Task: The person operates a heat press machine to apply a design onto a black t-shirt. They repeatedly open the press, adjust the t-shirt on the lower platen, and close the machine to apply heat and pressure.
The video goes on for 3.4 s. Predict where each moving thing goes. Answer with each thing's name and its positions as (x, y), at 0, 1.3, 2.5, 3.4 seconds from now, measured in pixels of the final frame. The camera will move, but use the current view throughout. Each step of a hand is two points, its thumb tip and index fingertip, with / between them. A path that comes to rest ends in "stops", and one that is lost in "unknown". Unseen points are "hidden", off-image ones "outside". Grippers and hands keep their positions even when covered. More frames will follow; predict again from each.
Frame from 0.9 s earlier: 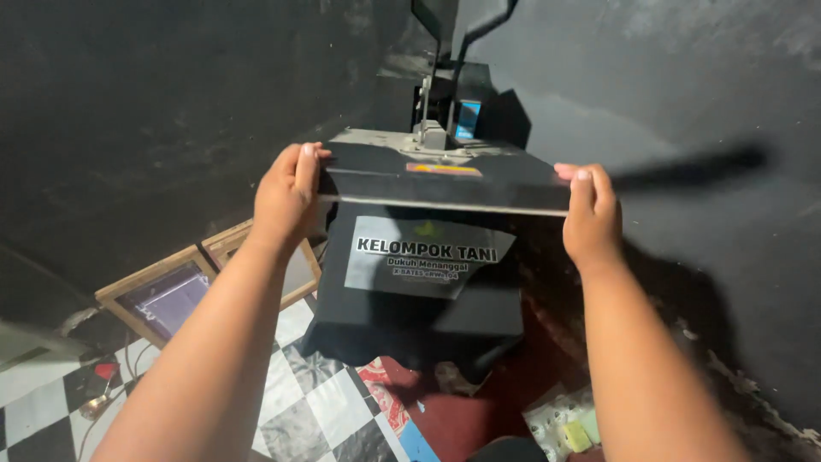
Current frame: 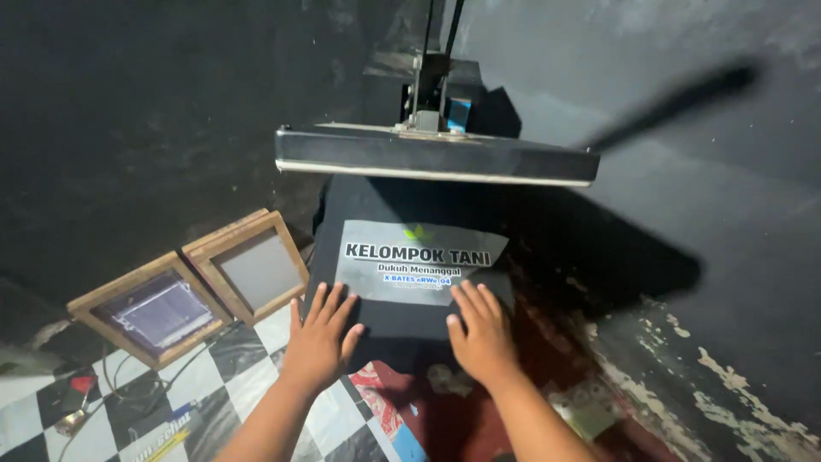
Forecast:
right hand: (453, 318)/(453, 287) (451, 334)/(442, 309) stops

